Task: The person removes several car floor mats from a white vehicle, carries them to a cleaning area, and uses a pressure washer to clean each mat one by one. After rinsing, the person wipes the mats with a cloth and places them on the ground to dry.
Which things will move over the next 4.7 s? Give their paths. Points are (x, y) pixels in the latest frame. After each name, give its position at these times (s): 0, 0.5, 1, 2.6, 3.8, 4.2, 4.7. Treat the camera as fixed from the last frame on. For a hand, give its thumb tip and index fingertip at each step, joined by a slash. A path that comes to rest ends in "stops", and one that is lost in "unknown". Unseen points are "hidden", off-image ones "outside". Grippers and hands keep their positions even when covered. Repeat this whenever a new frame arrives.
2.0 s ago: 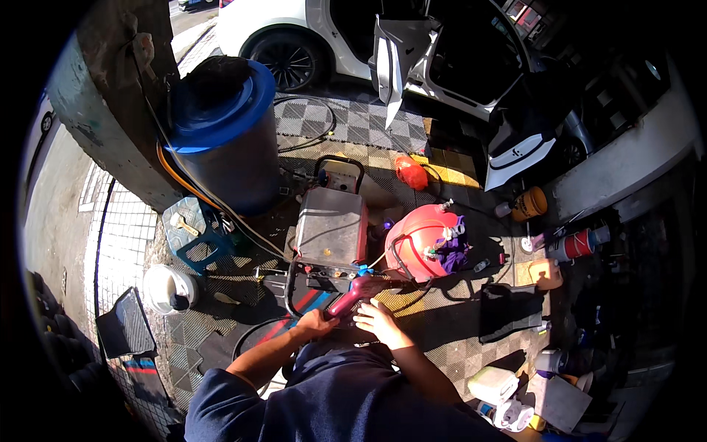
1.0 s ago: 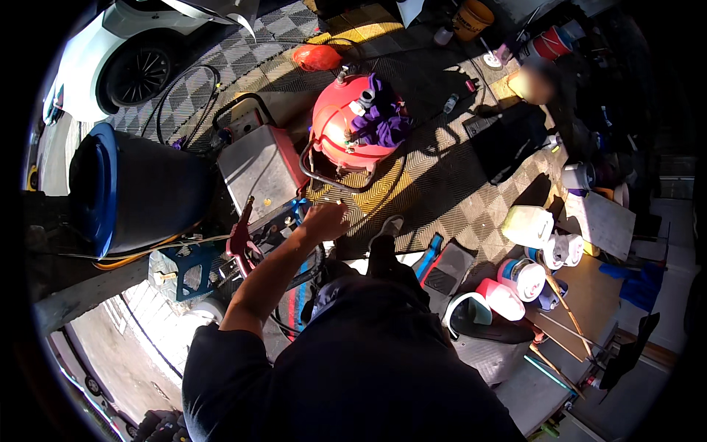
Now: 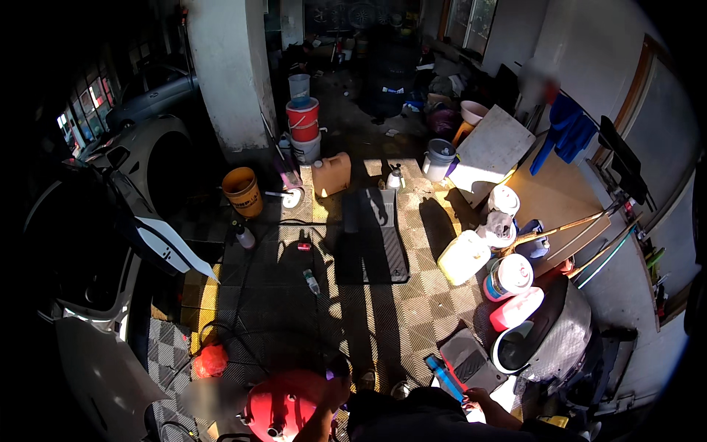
purple cloth: (337, 369) (471, 354) outside outside hidden hidden hidden
left hand: (349, 383)/(344, 381) (468, 389)/(457, 383) outside unknown
right hand: (463, 394)/(463, 397) (452, 398)/(456, 392) outside unknown

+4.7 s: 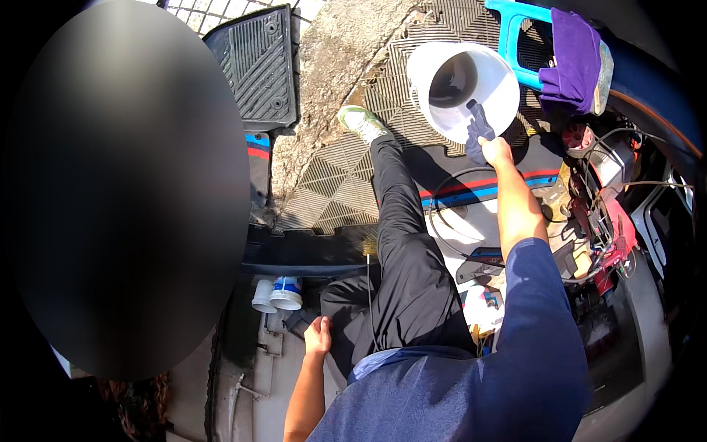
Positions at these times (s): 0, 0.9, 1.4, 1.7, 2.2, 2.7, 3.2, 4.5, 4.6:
dark gray cloth: (478, 134) (203, 334) (178, 357) (184, 366) (188, 360) (204, 373) (223, 355) (237, 361) (237, 360)
left hand: (323, 319)/(327, 322) (219, 336)/(205, 323) (195, 355)/(192, 358) (195, 352)/(197, 356) (182, 345)/(179, 334) (202, 365)/(199, 360) (219, 353)/(223, 354) (245, 365)/(243, 363) (244, 366)/(242, 362)
right hand: (481, 140)/(491, 148) (213, 340)/(207, 330) (162, 347)/(165, 346) (176, 371)/(180, 373) (189, 373)/(193, 372) (207, 379)/(212, 379) (229, 380)/(231, 378) (237, 360)/(239, 355) (242, 358)/(244, 356)

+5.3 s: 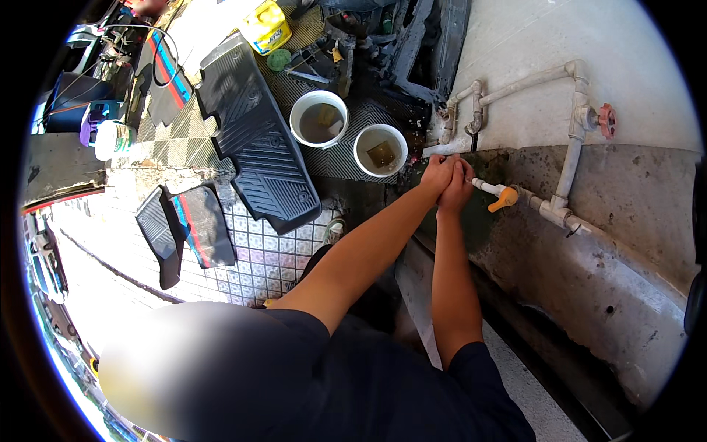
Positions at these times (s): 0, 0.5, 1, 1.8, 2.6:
left hand: (451, 155)/(447, 158) (447, 138)/(454, 145) (449, 150)/(453, 157) (437, 152)/(436, 158) (444, 151)/(446, 151)
right hand: (456, 164)/(454, 161) (473, 163)/(469, 155) (466, 151)/(457, 155) (450, 149)/(443, 152) (453, 157)/(449, 159)

